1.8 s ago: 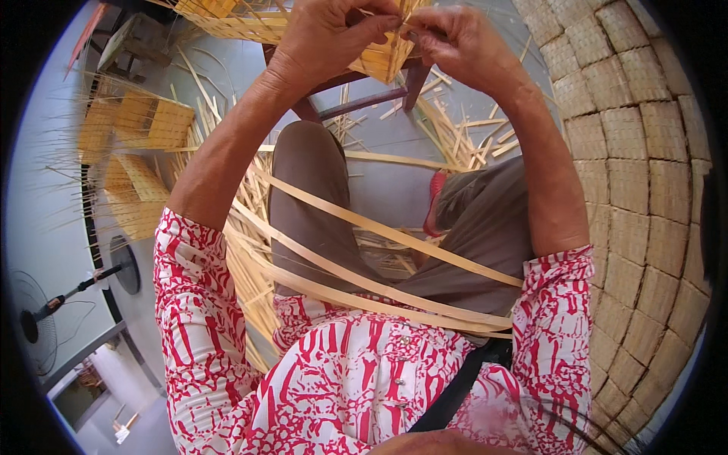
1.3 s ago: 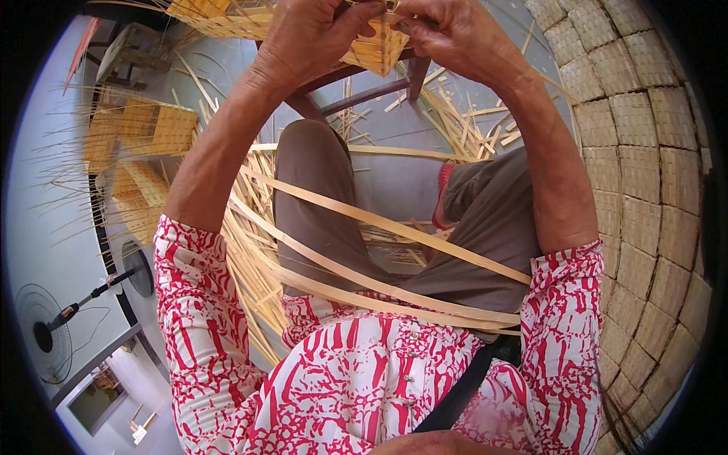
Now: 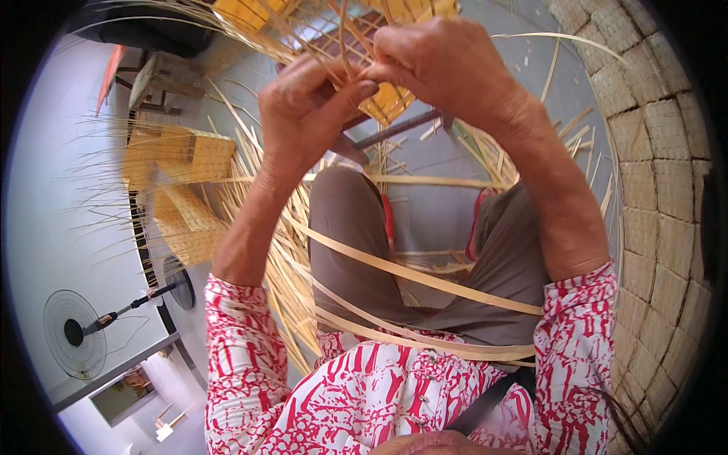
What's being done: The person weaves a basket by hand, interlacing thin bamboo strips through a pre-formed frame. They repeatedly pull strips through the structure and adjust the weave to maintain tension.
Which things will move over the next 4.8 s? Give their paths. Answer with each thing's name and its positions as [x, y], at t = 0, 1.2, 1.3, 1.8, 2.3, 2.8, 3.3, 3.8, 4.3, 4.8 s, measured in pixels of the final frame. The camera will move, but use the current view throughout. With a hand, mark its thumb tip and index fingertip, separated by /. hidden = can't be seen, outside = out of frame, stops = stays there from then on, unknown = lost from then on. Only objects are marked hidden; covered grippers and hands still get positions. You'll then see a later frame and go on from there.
partly woven yellow bamboo basket: [347, 28] outside outside [334, 2] [344, 2] [349, 7] [350, 22] [343, 23] [338, 51] [351, 78]
thin bamboo weaving strips: [373, 71] [414, 37] [418, 26] [461, 2] [446, 5] [403, 9] [424, 29] [415, 44] [394, 66] [357, 84]
left hand: [370, 88]/[360, 76] [344, 62]/[339, 61] [342, 63]/[338, 62] [344, 63]/[340, 60] [347, 53]/[342, 48] [336, 53]/[331, 55] [302, 58]/[301, 54] [361, 60]/[361, 36] [358, 70]/[361, 63] [335, 92]/[343, 80]
right hand: [385, 60]/[389, 46] [370, 42]/[354, 29] [385, 15]/[374, 15] outside outside outside [434, 23]/[438, 23] [412, 51]/[414, 47] [381, 68]/[400, 54] [364, 74]/[409, 52]

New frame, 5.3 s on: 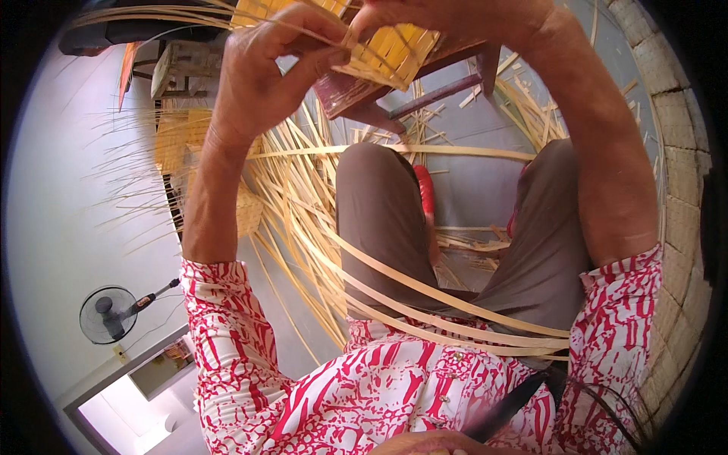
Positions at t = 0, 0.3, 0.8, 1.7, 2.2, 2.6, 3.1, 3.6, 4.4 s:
partly woven yellow bamboo basket: [353, 20] outside outside outside outside outside outside outside outside
thin bamboo weaving strips: [355, 40] [355, 10] outside outside outside outside outside outside outside
left hand: [340, 54]/[333, 37] [330, 34]/[324, 33] [340, 21]/[336, 19] [348, 16]/[340, 13] [336, 8]/[330, 15] [330, 20]/[325, 26] [265, 50]/[245, 34] outside outside
right hand: [363, 25]/outside [351, 11]/outside outside outside outside outside outside [449, 8]/outside outside

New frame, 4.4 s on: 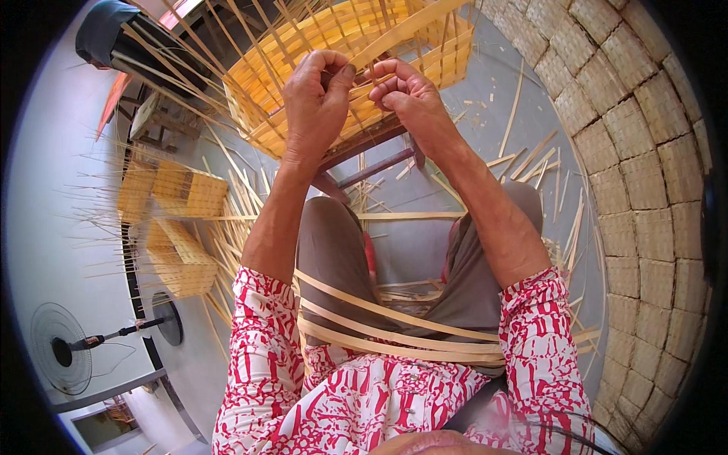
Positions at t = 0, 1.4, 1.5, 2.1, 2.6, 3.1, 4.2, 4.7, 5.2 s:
partly woven yellow bamboo basket: [347, 68] [327, 69] [322, 70] [328, 69] [329, 76] [334, 76] [320, 83] stops
thin bamboo weaving strips: [398, 34] [479, 86] [485, 98] [446, 116] [495, 69] [492, 45] [430, 93] [418, 91] [453, 90]
left hand: [347, 69]/[343, 67] [377, 84]/[371, 75] [373, 83]/[366, 74] [383, 83]/[375, 74] [377, 78]/[372, 75] [371, 71]/[368, 70] [321, 88]/[312, 78] [347, 75]/[346, 69] [371, 97]/[362, 88]
right hand: [386, 98]/[368, 78] [462, 47]/[437, 43] [425, 46]/[400, 29] [386, 66]/[383, 47] [458, 34]/[457, 14] [501, 54]/[490, 51] [414, 95]/[419, 94] [408, 93]/[410, 90] [385, 99]/[386, 93]

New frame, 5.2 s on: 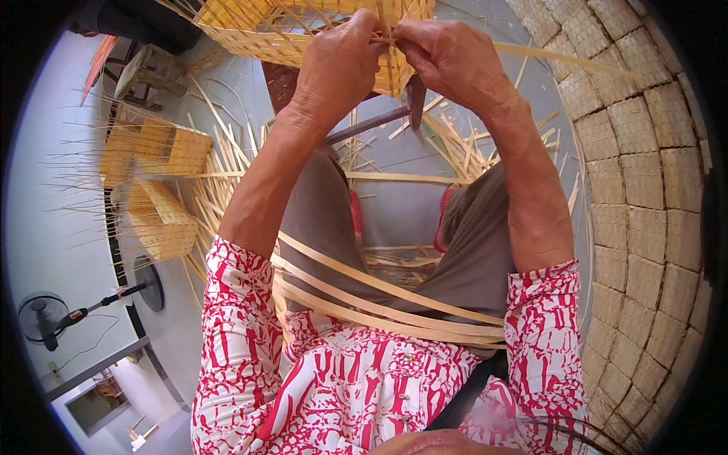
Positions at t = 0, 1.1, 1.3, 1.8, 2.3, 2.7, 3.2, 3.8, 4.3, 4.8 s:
partly woven yellow bamboo basket: [324, 23] [339, 65] [331, 60] [302, 8] [291, 3] [291, 2] [299, 3] [303, 4] outside outside
thin bamboo weaving strips: [478, 48] [344, 71] [338, 75] [374, 4] [396, 59] [405, 25] [416, 8] outside [430, 6] outside
left hand: [383, 42]/[374, 31] [333, 86]/[334, 77] [327, 93]/[322, 83] [305, 65]/[300, 59] [326, 65]/[322, 49] [329, 66]/[323, 49] [328, 62]/[318, 44] [322, 52]/[314, 39] [318, 52]/[313, 48] [309, 62]/[306, 57]
right hand: [400, 45]/[401, 40] [346, 69]/[389, 38] [342, 75]/[388, 40] [376, 27]/[371, 24] [349, 15]/[326, 13] outside/[351, 13] outside outside outside outside

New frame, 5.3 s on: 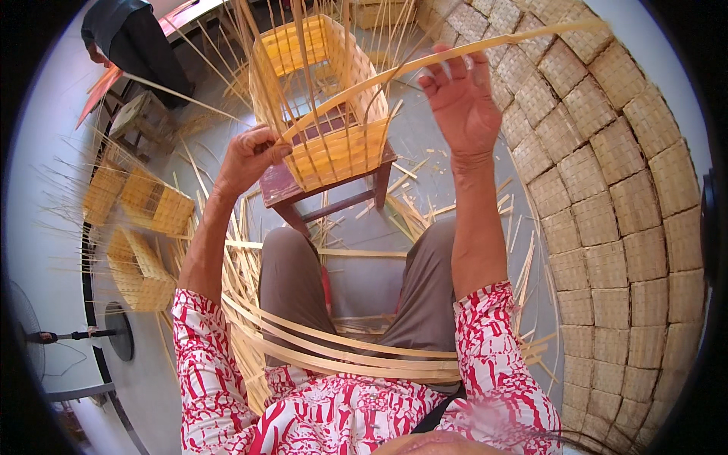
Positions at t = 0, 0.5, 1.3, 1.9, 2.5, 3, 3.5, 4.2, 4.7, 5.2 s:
partly woven yellow bamboo basket: [321, 100] [317, 111] [324, 127] [309, 124] [310, 133] [310, 121] [305, 112] [320, 129] [311, 124] [312, 123]
thin bamboo weaving strips: [427, 60] [417, 90] [397, 123] [372, 128] [363, 136] [360, 134] [356, 130] [382, 135] [389, 143] [395, 150]
left hand: [289, 148]/[284, 148] [279, 151]/[274, 151] [276, 152]/[275, 146] [278, 138]/[244, 121] [255, 126]/[240, 111] [270, 117]/[247, 109] [265, 124]/[242, 111] [260, 131]/[251, 112] [343, 142]/[337, 131] [326, 146]/[324, 146]
right hand: [485, 75]/[473, 49] [461, 87]/[460, 80] [401, 122]/[396, 120] [396, 129]/[388, 127] [395, 137]/[387, 131] [402, 139]/[394, 132] [399, 134]/[390, 127] [397, 138]/[391, 133] [372, 145]/[364, 138] [348, 155]/[341, 147]

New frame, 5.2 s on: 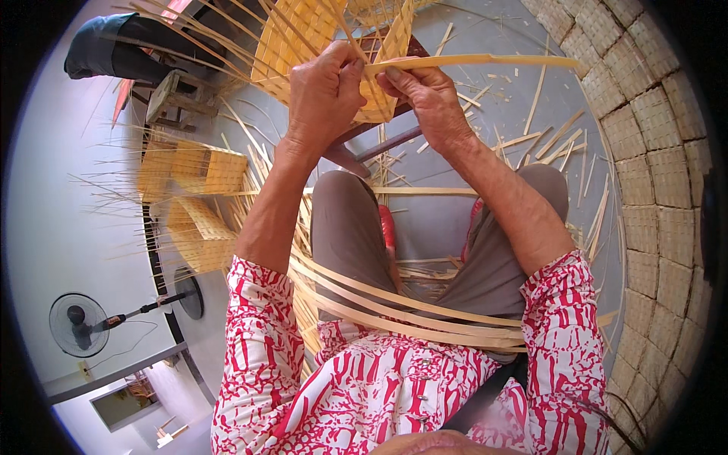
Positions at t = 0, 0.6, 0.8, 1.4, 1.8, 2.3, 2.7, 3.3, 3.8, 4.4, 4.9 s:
partly woven yellow bamboo basket: [336, 40] [333, 43] [333, 42] [333, 48] [332, 79] [324, 60] [328, 35] [306, 40] [319, 27] [321, 30] [326, 44]
thin bamboo weaving strips: [449, 60] [446, 43] [446, 41] [447, 78] [370, 106] [352, 93] [406, 45] [402, 84] [421, 53] [417, 45] [374, 38]
left hand: [358, 62]/[357, 64] [365, 59]/[350, 54] [364, 63]/[349, 60] [362, 94]/[356, 92] [354, 120]/[349, 118] [341, 113]/[335, 105] [334, 100]/[327, 97] [345, 102]/[340, 88] [334, 99]/[330, 82] [324, 88]/[321, 81] [311, 97]/[300, 99]
right hand: [389, 71]/[379, 63] [390, 57]/[379, 52] [390, 55]/[377, 52] [386, 90]/[400, 84] [374, 96]/[407, 82] [359, 85]/[380, 69] [365, 66]/[365, 52] [380, 42]/[356, 41] [362, 42]/[361, 28] [396, 18]/[382, 30] [356, 46]/[351, 29]

